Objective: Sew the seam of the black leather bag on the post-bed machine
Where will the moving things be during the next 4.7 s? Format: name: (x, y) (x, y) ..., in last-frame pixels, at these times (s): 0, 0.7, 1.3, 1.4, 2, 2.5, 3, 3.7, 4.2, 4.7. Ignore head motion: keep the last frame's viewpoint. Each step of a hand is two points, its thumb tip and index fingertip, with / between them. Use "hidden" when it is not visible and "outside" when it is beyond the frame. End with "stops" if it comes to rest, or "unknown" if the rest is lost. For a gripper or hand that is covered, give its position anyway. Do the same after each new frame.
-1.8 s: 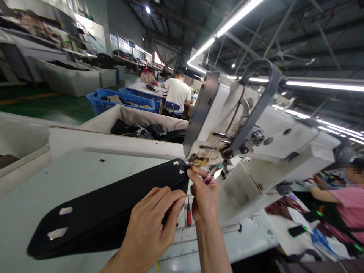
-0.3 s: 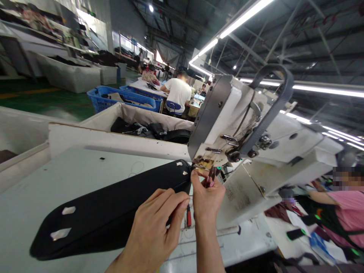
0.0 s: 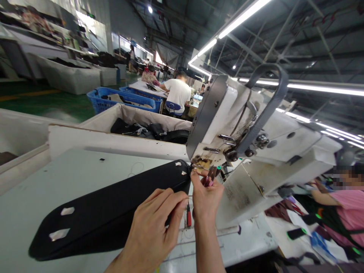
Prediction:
pink-handled thread snips: (209, 180) (219, 222) (229, 212) (230, 209) (223, 212) (231, 192) (210, 183) (207, 185) stops
dark sewing thread: (191, 195) (193, 196) (203, 202) (205, 204) (201, 197) (205, 191) (195, 170) stops
left hand: (182, 203)/(188, 203) (182, 200)/(186, 197) (197, 212)/(203, 211) (197, 212)/(204, 210) (195, 199)/(202, 198) (200, 207)/(206, 198) (189, 195)/(195, 192) (188, 194)/(194, 191) (186, 196)/(193, 193) (186, 197)/(193, 193)
right hand: (195, 173)/(194, 172) (201, 205)/(196, 211) (214, 199)/(204, 200) (215, 198)/(205, 202) (202, 202)/(197, 199) (212, 186)/(209, 190) (198, 175)/(194, 175) (197, 177)/(193, 175) stops

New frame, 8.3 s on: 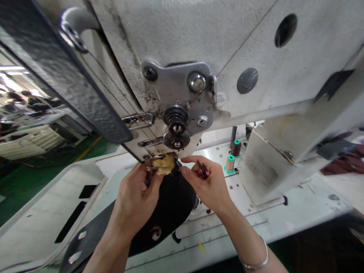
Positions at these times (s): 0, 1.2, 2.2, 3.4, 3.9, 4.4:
pink-handled thread snips: (203, 171) (244, 184) (245, 186) (222, 213) (237, 194) (210, 173)
dark sewing thread: (179, 161) (212, 183) (210, 187) (194, 198) (199, 195) (183, 170)
left hand: (163, 168)/(162, 164) (197, 204)/(208, 189) (212, 212)/(214, 197) (188, 208)/(191, 199) (194, 208)/(202, 199) (182, 199)/(186, 191)
right hand: (182, 170)/(181, 165) (225, 183)/(218, 180) (229, 184)/(223, 180) (188, 209)/(185, 209) (200, 199)/(200, 198) (186, 173)/(182, 174)

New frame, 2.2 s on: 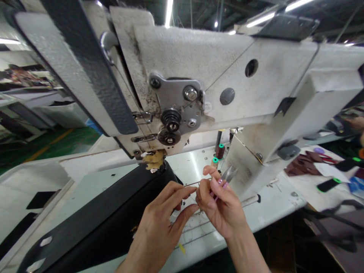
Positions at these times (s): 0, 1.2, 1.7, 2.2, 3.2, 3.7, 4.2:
pink-handled thread snips: (224, 180) (204, 205) (217, 188) (195, 172) (188, 172) (185, 173) (186, 175)
dark sewing thread: (194, 184) (179, 192) (184, 191) (169, 168) (169, 165) stops
left hand: (194, 207)/(197, 194) (173, 202)/(177, 193) (178, 204)/(186, 195) (166, 197)/(172, 188) (168, 196)/(172, 187) stops
right hand: (211, 180)/(206, 176) (173, 203)/(170, 203) (185, 193)/(185, 193) (173, 171)/(169, 173) (174, 171)/(170, 178) (174, 170)/(166, 170) (172, 172)/(166, 171)

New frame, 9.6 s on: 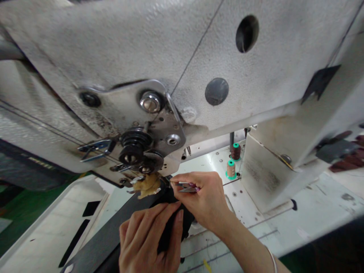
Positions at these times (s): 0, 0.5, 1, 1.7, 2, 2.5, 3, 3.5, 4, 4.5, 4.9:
right hand: (177, 188)/(169, 186) (175, 185)/(167, 183) (178, 189)/(170, 189) (180, 191)/(176, 196) (179, 189)/(170, 189) (174, 185)/(167, 182) (177, 191)/(169, 188) (177, 190)/(169, 186) (177, 189)/(169, 187) (176, 185)/(168, 183) (178, 188)/(170, 186)

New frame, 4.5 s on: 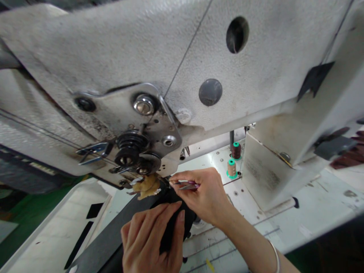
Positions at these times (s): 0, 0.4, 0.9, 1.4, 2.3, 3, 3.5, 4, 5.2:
pink-handled thread snips: (189, 185) (186, 186) (185, 187) (185, 186) (190, 184) (195, 184) (200, 184) (220, 205) (197, 201)
dark sewing thread: (168, 180) (169, 180) (169, 180) (168, 181) (170, 183) (169, 182) (163, 183) (183, 203) (176, 188)
left hand: (178, 217)/(179, 207) (178, 217)/(179, 207) (179, 217)/(179, 207) (142, 216)/(140, 207) (162, 187)/(163, 186) (158, 188)/(162, 178) (150, 194)/(151, 193) (180, 220)/(188, 204) (162, 226)/(175, 215)
right hand: (177, 185)/(168, 183) (178, 188)/(170, 187) (177, 186)/(172, 192) (177, 186)/(169, 186) (177, 184)/(172, 187) (177, 184)/(171, 182) (182, 185)/(177, 185) (185, 210)/(184, 209) (185, 196)/(177, 198)

